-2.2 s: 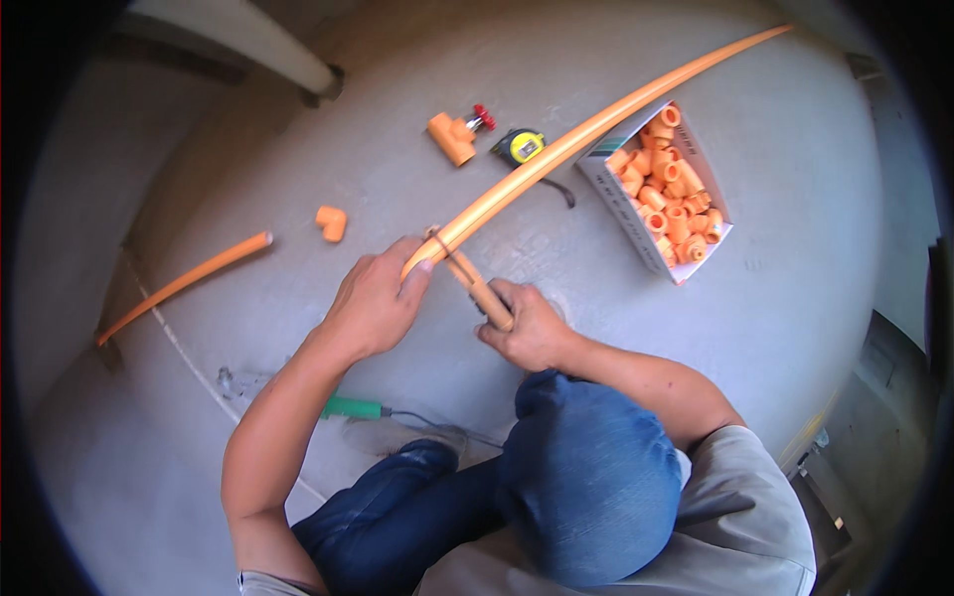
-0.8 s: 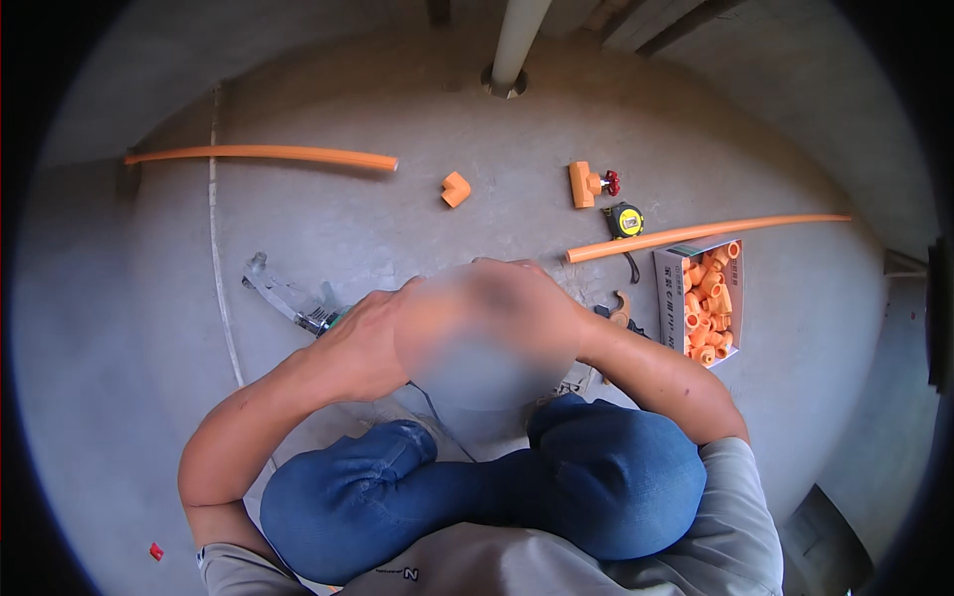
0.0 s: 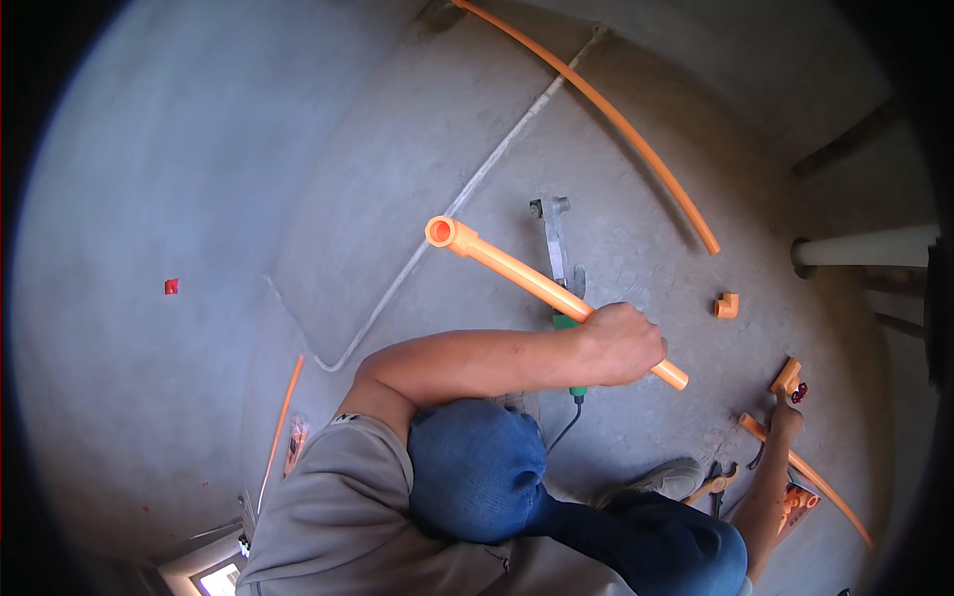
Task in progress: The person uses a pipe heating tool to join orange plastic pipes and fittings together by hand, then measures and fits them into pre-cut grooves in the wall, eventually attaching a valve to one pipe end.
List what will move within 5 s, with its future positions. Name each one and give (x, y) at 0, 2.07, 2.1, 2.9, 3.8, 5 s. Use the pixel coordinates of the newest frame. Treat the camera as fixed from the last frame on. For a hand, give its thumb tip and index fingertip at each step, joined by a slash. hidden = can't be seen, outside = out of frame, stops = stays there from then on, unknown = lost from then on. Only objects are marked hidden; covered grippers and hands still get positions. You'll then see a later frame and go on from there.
short orange pipe with elbow: (555, 295) (612, 334) (610, 340) (434, 259) (434, 261) (460, 249)
orange valve with red handwheel: (789, 378) (704, 297) (696, 308) (638, 447) (605, 188) (603, 207)
green-handled pipe heating tool: (563, 291) (563, 291) (563, 291) (563, 291) (563, 291) (577, 305)
left hand: (634, 357)/(631, 349) (669, 365)/(662, 318) (671, 381)/(669, 333) (499, 264)/(490, 251) (483, 256)/(473, 255) (510, 245)/(501, 244)
right hand: (779, 381)/(772, 410) (674, 351)/(682, 278) (675, 356)/(680, 282) (603, 479)/(625, 444) (591, 222)/(595, 201) (591, 227)/(591, 207)

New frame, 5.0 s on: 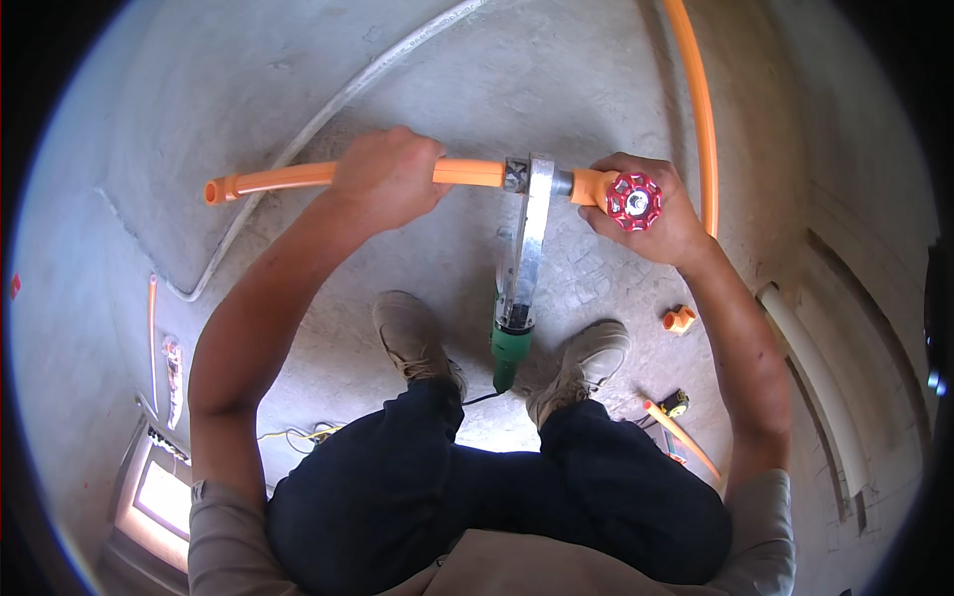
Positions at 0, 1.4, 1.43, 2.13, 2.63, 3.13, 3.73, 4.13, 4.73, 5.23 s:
short orange pipe with elbow: (355, 173) (362, 195) stops
orange valve with red handwheel: (619, 195) (610, 231) (610, 230) (605, 231) (603, 230) (603, 229) (598, 229) stops
green-handled pipe heating tool: (519, 280) (516, 301) stops
left hand: (440, 178)/(425, 170) (449, 205)/(438, 194) (449, 205)/(438, 194) (448, 210)/(440, 196) stops
right hand: (587, 214)/(595, 176) (581, 243)/(590, 211) (580, 243)/(590, 210) (577, 243)/(585, 208) (575, 245)/(583, 207) (574, 243)/(583, 208) stops

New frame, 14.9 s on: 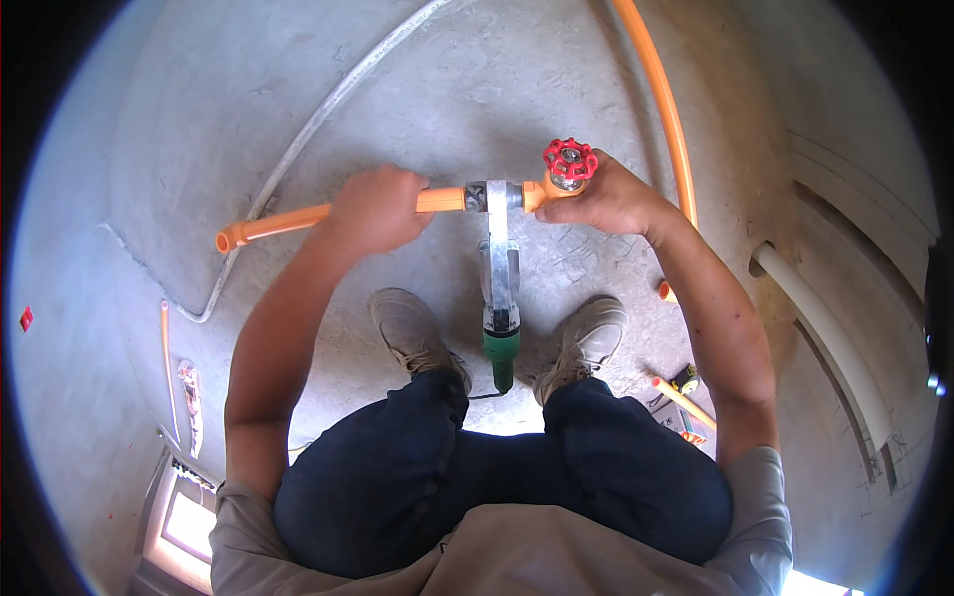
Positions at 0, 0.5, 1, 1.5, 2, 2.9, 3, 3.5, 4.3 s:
short orange pipe with elbow: (340, 213) (333, 218) (339, 240) (362, 253) (359, 304) (395, 328) (395, 329) (390, 351) (391, 346)
orange valve with red handwheel: (562, 179) (553, 181) (577, 307) (535, 374) (615, 373) (621, 389) (618, 390) (612, 413) (612, 407)
left hand: (426, 204)/(411, 193) (414, 208)/(398, 199) (416, 221)/(396, 222) (406, 234)/(385, 237) (435, 308)/(426, 284) (477, 341)/(466, 329) (475, 340)/(466, 330) (480, 367)/(471, 353) (484, 361)/(479, 350)
right hand: (542, 210)/(550, 183) (534, 223)/(540, 175) (563, 343)/(555, 307) (527, 392)/(519, 358) (576, 389)/(587, 345) (579, 405)/(591, 362) (578, 406)/(591, 363) (575, 419)/(591, 385) (572, 414)/(588, 378)

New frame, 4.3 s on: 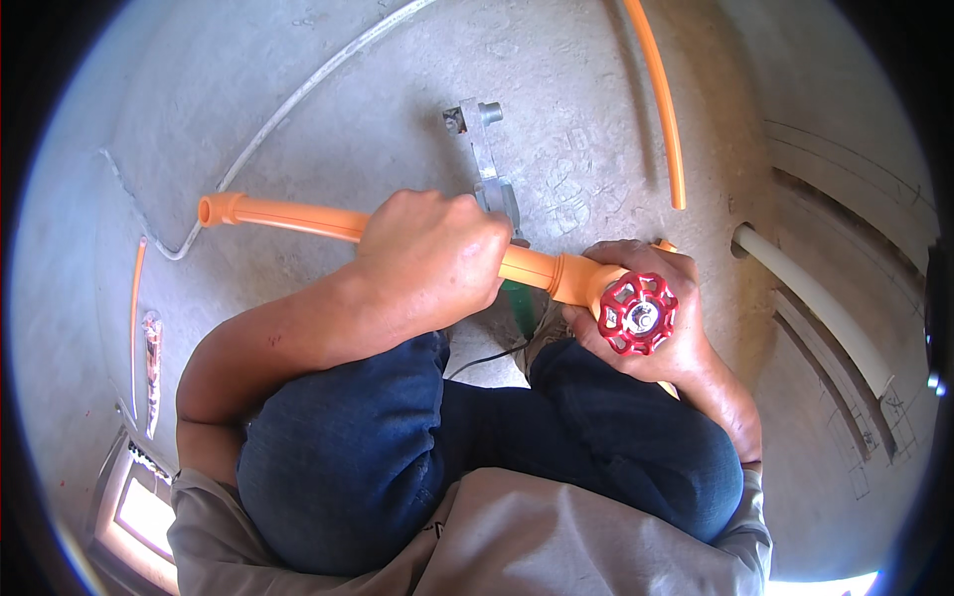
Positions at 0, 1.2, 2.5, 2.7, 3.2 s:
short orange pipe with elbow: (382, 231) (397, 203) (398, 40) (290, 78) (296, 79)
orange valve with red handwheel: (617, 298) (636, 241) outside (215, 21) (245, 11)
left hand: (478, 258)/(473, 247) (522, 230)/(521, 194) outside (205, 24)/(223, 9) (237, 13)/(252, 3)
right hand: (572, 312)/(591, 260) (610, 260)/(623, 210) (566, 358)/(705, 255) (216, 425)/(436, 257) (181, 411)/(308, 246)

